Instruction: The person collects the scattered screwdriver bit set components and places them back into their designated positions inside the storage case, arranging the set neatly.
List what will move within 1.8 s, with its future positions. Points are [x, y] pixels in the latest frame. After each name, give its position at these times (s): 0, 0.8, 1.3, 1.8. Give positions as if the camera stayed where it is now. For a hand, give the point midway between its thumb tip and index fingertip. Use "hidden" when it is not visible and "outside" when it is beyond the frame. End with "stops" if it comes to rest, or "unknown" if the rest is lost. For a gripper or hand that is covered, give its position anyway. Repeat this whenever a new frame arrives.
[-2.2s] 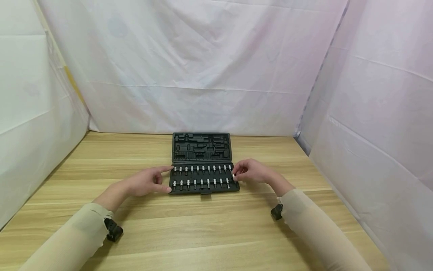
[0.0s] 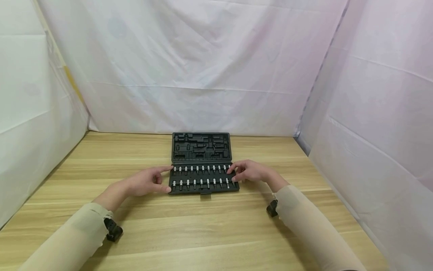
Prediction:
right hand: [230, 178] [234, 172] [234, 145] [231, 139]

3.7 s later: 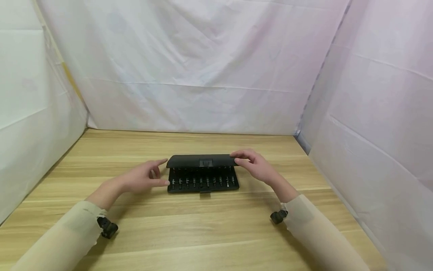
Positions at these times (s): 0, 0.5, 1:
left hand: [168, 171] [174, 162] [185, 163]
right hand: [233, 158] [233, 166] [226, 165]

